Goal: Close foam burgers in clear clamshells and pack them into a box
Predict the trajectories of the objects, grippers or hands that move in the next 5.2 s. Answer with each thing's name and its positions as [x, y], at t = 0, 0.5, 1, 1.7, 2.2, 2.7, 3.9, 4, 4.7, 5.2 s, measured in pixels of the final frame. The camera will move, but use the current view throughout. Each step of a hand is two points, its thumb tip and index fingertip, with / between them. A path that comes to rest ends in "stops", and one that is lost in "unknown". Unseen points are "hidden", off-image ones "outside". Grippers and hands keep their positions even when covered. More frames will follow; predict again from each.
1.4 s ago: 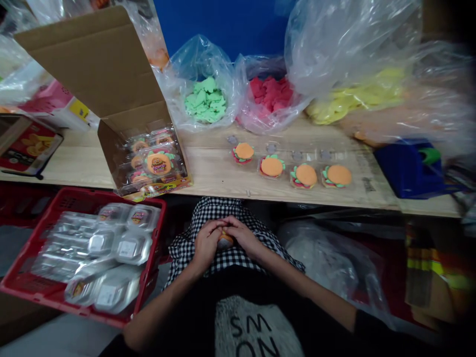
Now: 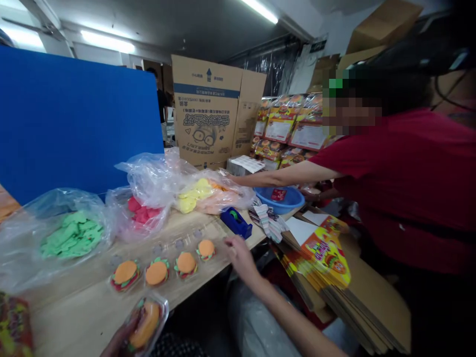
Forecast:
foam burger in clear clamshell: hidden hidden hidden [132, 303] [117, 318] [97, 332] outside outside outside outside
foam burger in clear clamshell: [126, 275] [126, 275] [126, 275] [126, 275] [126, 275] [126, 275] [126, 275] [126, 275] [126, 275] [112, 309]
right hand: [226, 248]/[222, 245] [243, 222]/[247, 225] [253, 230]/[254, 234] [219, 236]/[220, 235] [135, 317]/[145, 297] [144, 305]/[147, 309] outside outside [116, 336]/[129, 310] [120, 329]/[127, 311]

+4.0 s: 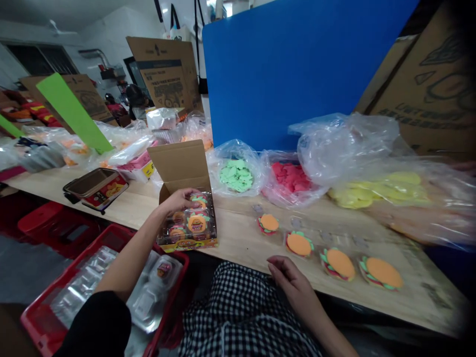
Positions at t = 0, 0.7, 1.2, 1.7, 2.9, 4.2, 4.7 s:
foam burger in clear clamshell: [269, 224] [269, 224] [261, 232] [264, 231] [260, 241] [280, 262] [278, 263]
left hand: [200, 206]/[201, 195] [261, 202]/[253, 201] [246, 217]/[243, 207] [261, 240]/[264, 225] [272, 237]/[261, 229] [285, 262]/[289, 255] [292, 265]/[291, 258]
right hand: [272, 268]/[268, 264] [271, 254]/[274, 243] [274, 252]/[275, 243] [273, 250]/[271, 240] [293, 250]/[287, 248] [296, 254]/[283, 244] [296, 259]/[281, 248]

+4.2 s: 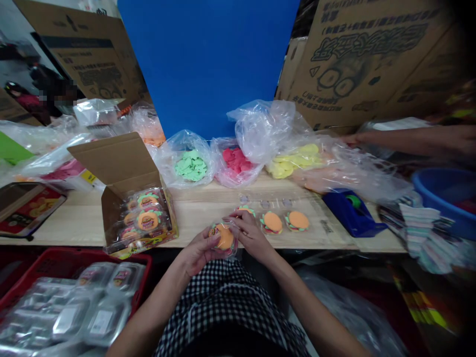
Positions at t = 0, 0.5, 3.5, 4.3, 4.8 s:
foam burger in clear clamshell: [223, 238] [222, 239] [202, 264] [203, 276] [210, 285]
left hand: [220, 237]/[227, 230] [226, 237]/[229, 232] [207, 263]/[200, 253] [207, 285]/[206, 263] [212, 293]/[209, 274]
right hand: [231, 227]/[223, 222] [232, 231]/[222, 226] [213, 264]/[219, 267] [210, 262]/[214, 271] [213, 270]/[221, 280]

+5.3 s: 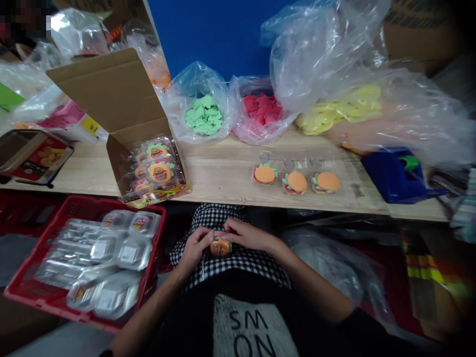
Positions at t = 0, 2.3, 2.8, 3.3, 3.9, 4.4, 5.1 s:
foam burger in clear clamshell: [219, 245] hidden hidden [230, 179] [236, 167] [244, 166] [234, 170]

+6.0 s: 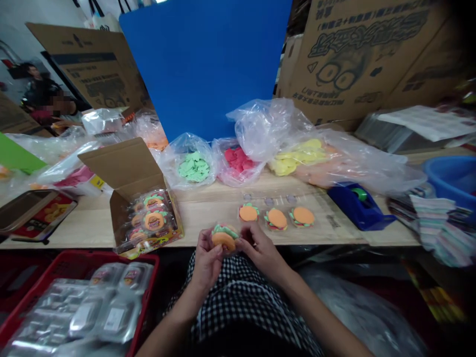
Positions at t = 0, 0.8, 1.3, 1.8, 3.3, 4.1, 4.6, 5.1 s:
foam burger in clear clamshell: [224, 239] [218, 291] [223, 294] [224, 291] [219, 274] [222, 301] [222, 297] [219, 291]
left hand: [221, 246]/[213, 231] [216, 282]/[217, 280] [222, 288]/[223, 289] [219, 282]/[218, 287] [221, 289]/[217, 264] [211, 292]/[210, 298] [218, 287]/[216, 286] [220, 303]/[223, 275]
right hand: [239, 238]/[241, 239] [226, 292]/[231, 296] [223, 296]/[226, 299] [223, 290]/[229, 293] [237, 274]/[236, 273] [229, 291]/[238, 300] [223, 283]/[234, 290] [216, 276]/[225, 278]

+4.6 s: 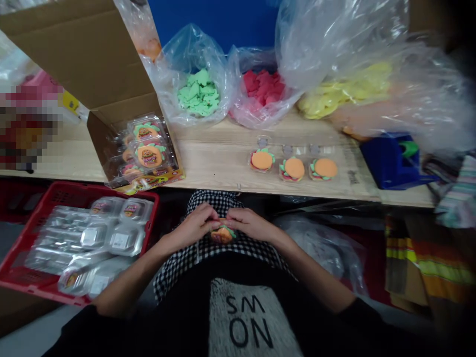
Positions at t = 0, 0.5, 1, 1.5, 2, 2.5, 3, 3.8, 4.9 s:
foam burger in clear clamshell: [222, 234] [220, 229] [207, 227] [210, 224] [201, 225] [200, 221] [200, 225] [195, 232] [202, 205]
left hand: [219, 226]/[217, 225] [219, 238]/[224, 216] [204, 226]/[200, 211] [207, 226]/[200, 216] [192, 221]/[192, 216] [198, 212]/[200, 213] [198, 215]/[199, 220] [187, 224]/[189, 230] [198, 207]/[198, 198]
right hand: [225, 224]/[235, 229] [219, 217]/[226, 219] [220, 217]/[224, 226] [215, 223]/[221, 224] [202, 220]/[207, 222] [199, 219]/[207, 220] [197, 222]/[203, 224] [200, 231]/[207, 235] [214, 210]/[218, 216]

